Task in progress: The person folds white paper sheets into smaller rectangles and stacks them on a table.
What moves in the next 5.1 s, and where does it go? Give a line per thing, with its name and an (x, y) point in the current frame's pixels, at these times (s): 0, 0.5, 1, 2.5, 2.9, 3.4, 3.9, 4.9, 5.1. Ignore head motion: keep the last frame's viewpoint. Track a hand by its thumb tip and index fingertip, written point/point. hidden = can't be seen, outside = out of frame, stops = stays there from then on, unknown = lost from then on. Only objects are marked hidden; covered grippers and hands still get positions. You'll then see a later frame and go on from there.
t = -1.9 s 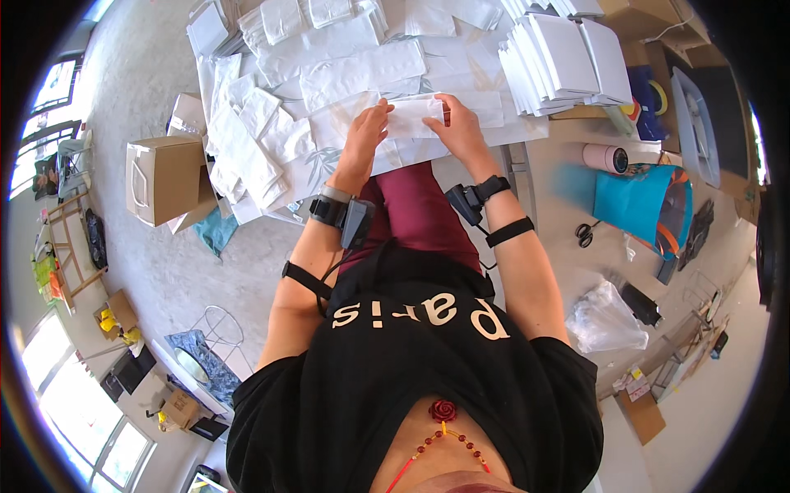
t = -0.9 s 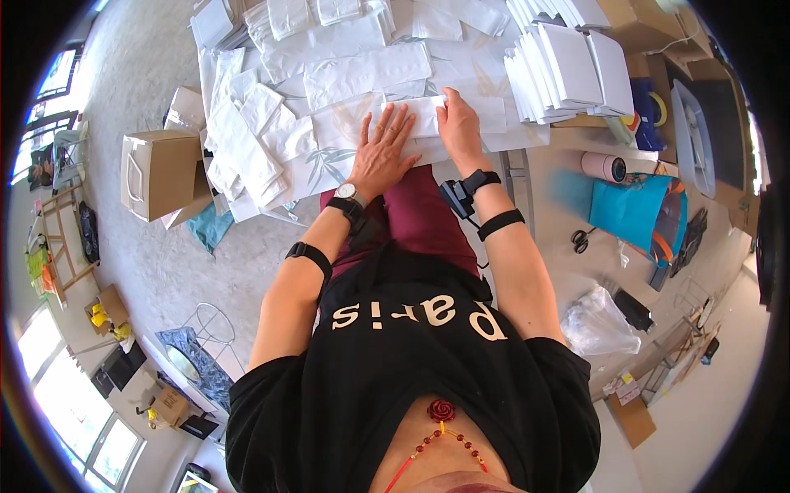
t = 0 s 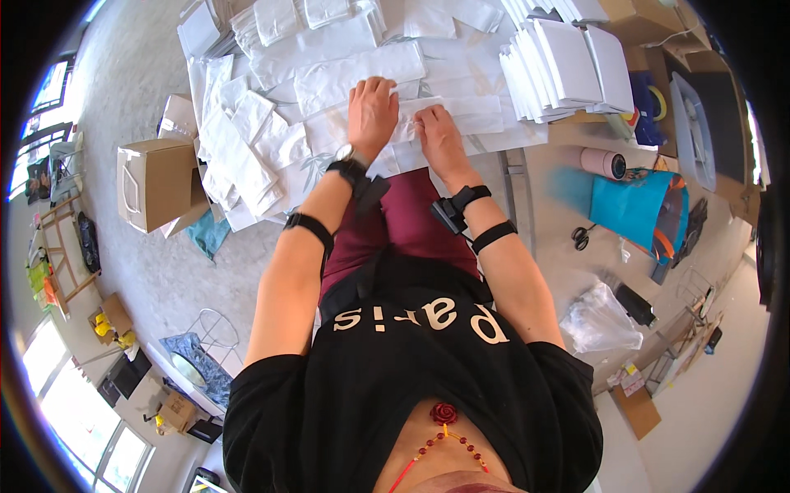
white paper sheet: (355, 70) (354, 75) (373, 66) (313, 130) (316, 151) (302, 144) (311, 156) (325, 145) (333, 150)
left hand: (396, 99)/(397, 87) (397, 77)/(394, 76) (368, 62)/(367, 63) (314, 121)/(311, 114) (304, 127)/(305, 118) (298, 129)/(305, 121) (307, 129)/(308, 121) (318, 124)/(315, 113) (326, 123)/(321, 116)
right hand: (420, 126)/(417, 119) (419, 126)/(418, 120) (419, 122)/(417, 112) (322, 118)/(320, 106) (316, 123)/(317, 114) (313, 131)/(313, 120) (314, 129)/(315, 122) (332, 117)/(332, 112) (336, 114)/(336, 109)

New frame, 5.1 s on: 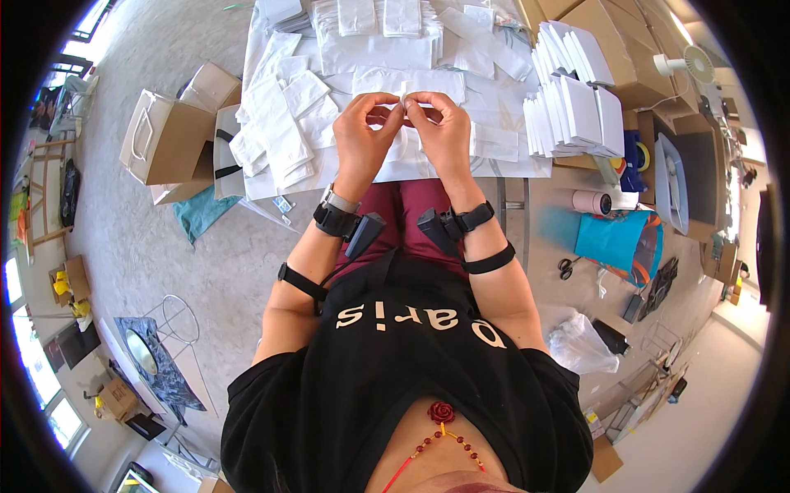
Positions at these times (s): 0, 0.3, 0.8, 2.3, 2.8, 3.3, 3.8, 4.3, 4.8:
white paper sheet: (404, 128) (405, 129) (406, 121) (407, 126) (406, 129) (396, 111) (355, 84) (323, 123) (323, 99)
white paper sheet: hidden hidden hidden hidden hidden (411, 101) (440, 93) (380, 86) (380, 86)
left hand: (398, 108)/(395, 101) (401, 105)/(397, 100) (398, 105)/(394, 98) (399, 105)/(399, 101) (400, 104)/(400, 101) (383, 100)/(384, 95) (320, 92)/(323, 86) (281, 129)/(291, 118) (291, 111)/(300, 99)
right hand: (408, 103)/(407, 100) (411, 104)/(412, 98) (416, 105)/(417, 99) (417, 106)/(419, 100) (413, 107)/(416, 99) (426, 102)/(428, 96) (469, 114)/(464, 110) (454, 129)/(452, 125) (426, 122)/(423, 115)

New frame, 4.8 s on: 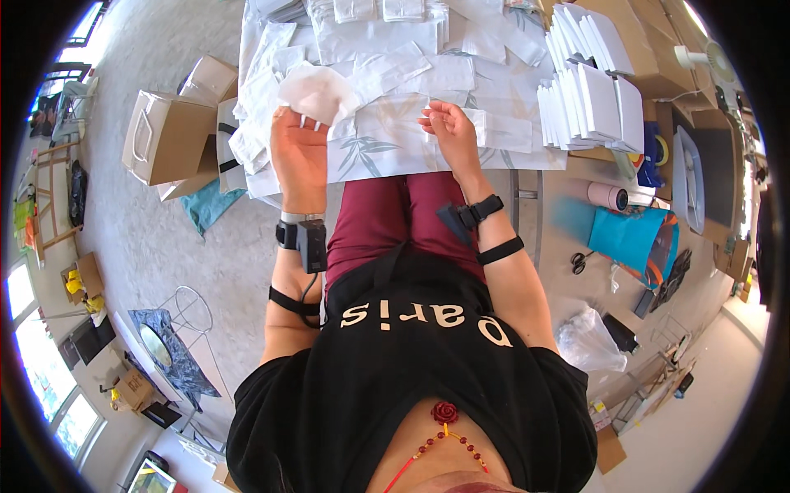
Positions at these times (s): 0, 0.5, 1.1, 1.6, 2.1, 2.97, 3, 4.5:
white paper sheet: (318, 94) (393, 124) (420, 127) (449, 114) (458, 112) (460, 113) (460, 113) (453, 106)
left hand: (285, 110)/(294, 95) (445, 143)/(444, 132) (358, 143)/(338, 136) (364, 125)/(355, 129) (372, 125)/(360, 126) (372, 127)/(358, 124) (372, 127)/(357, 124) (476, 142)/(480, 116)
right hand: (432, 112)/(429, 104) (460, 108)/(443, 118) (463, 131)/(467, 126) (475, 129)/(484, 122) (478, 130)/(490, 122) (477, 130)/(490, 121) (476, 130)/(490, 121) (523, 138)/(527, 139)

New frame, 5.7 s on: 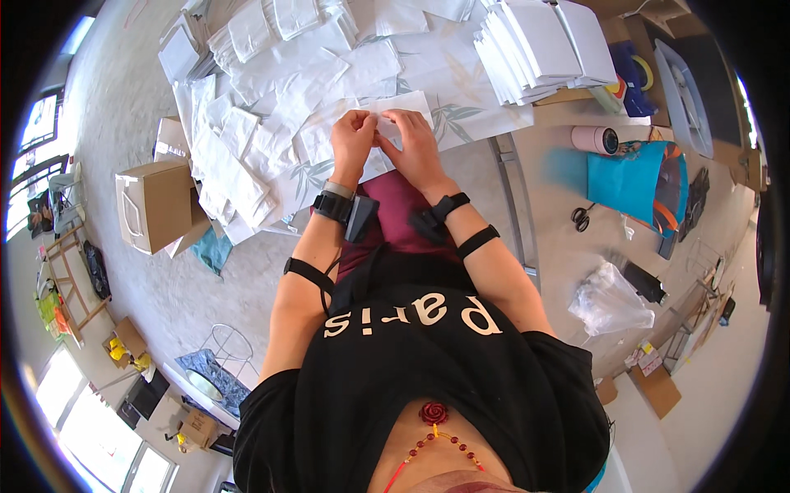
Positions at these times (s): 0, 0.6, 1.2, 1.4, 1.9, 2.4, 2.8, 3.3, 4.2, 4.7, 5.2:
white paper sheet: (395, 113) (396, 114) (394, 115) (393, 115) (379, 120) (379, 120) (379, 120) hidden hidden hidden hidden
white paper sheet: (305, 89) (305, 89) (305, 89) (305, 89) (305, 89) (303, 98) (358, 104) (419, 107) (423, 110) stops
left hand: (373, 114)/(375, 115) (366, 119)/(362, 122) (367, 120)/(362, 123) (368, 123)/(362, 126) (288, 132)/(266, 138) (271, 135)/(265, 138) (342, 130)/(328, 128) (358, 121)/(352, 120) (357, 127)/(341, 121) (381, 142)/(370, 114) (384, 143)/(376, 118)
right hand: (386, 130)/(388, 111) (429, 112)/(429, 103) (421, 115)/(418, 101) (422, 124)/(418, 102) (422, 134)/(420, 92) (354, 133)/(356, 124) (382, 80)/(347, 90) (466, 84)/(469, 79) (475, 92)/(482, 91) stops

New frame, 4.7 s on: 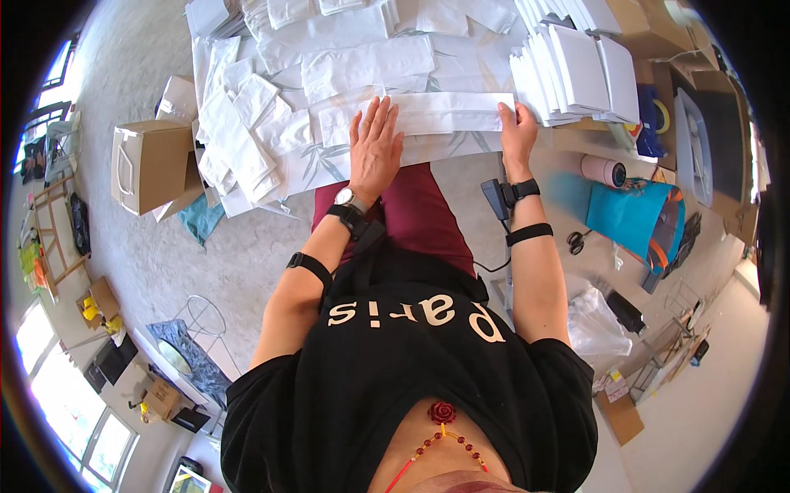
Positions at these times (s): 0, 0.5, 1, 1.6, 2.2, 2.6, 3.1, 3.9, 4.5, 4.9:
white paper sheet: (334, 124) (334, 124) (334, 124) (352, 122) (351, 121) (349, 123) (352, 119) (381, 110) (415, 118) (422, 119)
white paper sheet: (449, 112) (450, 113) (494, 113) stops
left hand: (400, 135)/(395, 106) (402, 138)/(400, 111) (390, 138)/(383, 113) (333, 135)/(318, 133) (330, 135)/(317, 135) (326, 131)/(315, 131) (324, 120)/(322, 126) (364, 110)/(372, 106) (392, 111)/(397, 110) (382, 107)/(397, 100)
right hand: (500, 104)/(505, 103) (499, 106)/(505, 107) (500, 116)/(517, 103) (394, 116)/(392, 103) (391, 125)/(387, 103) (390, 126)/(386, 102) (388, 126)/(384, 100) (387, 130)/(384, 102) (405, 140)/(426, 93) (443, 114)/(456, 97)

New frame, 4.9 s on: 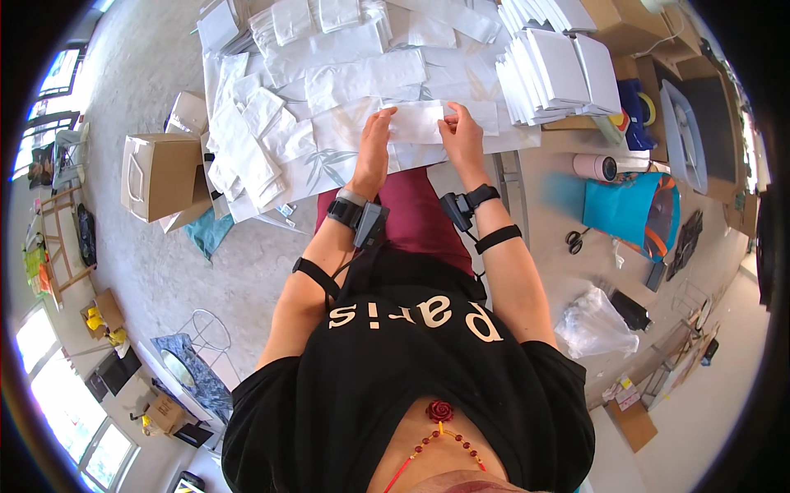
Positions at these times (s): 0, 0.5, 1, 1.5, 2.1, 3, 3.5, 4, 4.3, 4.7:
white paper sheet: (364, 79) (364, 79) (364, 79) (364, 79) (364, 79) (364, 79) (373, 99) (391, 128) (385, 124) (382, 123)
left hand: (379, 115)/(393, 109) (395, 144)/(381, 111) (402, 143)/(398, 118) (421, 163)/(411, 118) (418, 161)/(407, 119) (393, 74)/(391, 74) (391, 123)/(384, 121) (336, 123)/(324, 128) (330, 137)/(311, 139) (328, 139)/(312, 139)
right hand: (436, 121)/(448, 105) (441, 115)/(447, 98) (443, 116)/(451, 98) (406, 137)/(423, 101) (408, 140)/(427, 104) (434, 129)/(442, 109) (413, 95)/(413, 92) (438, 128)/(435, 125) (443, 124)/(449, 116) (441, 122)/(451, 109)

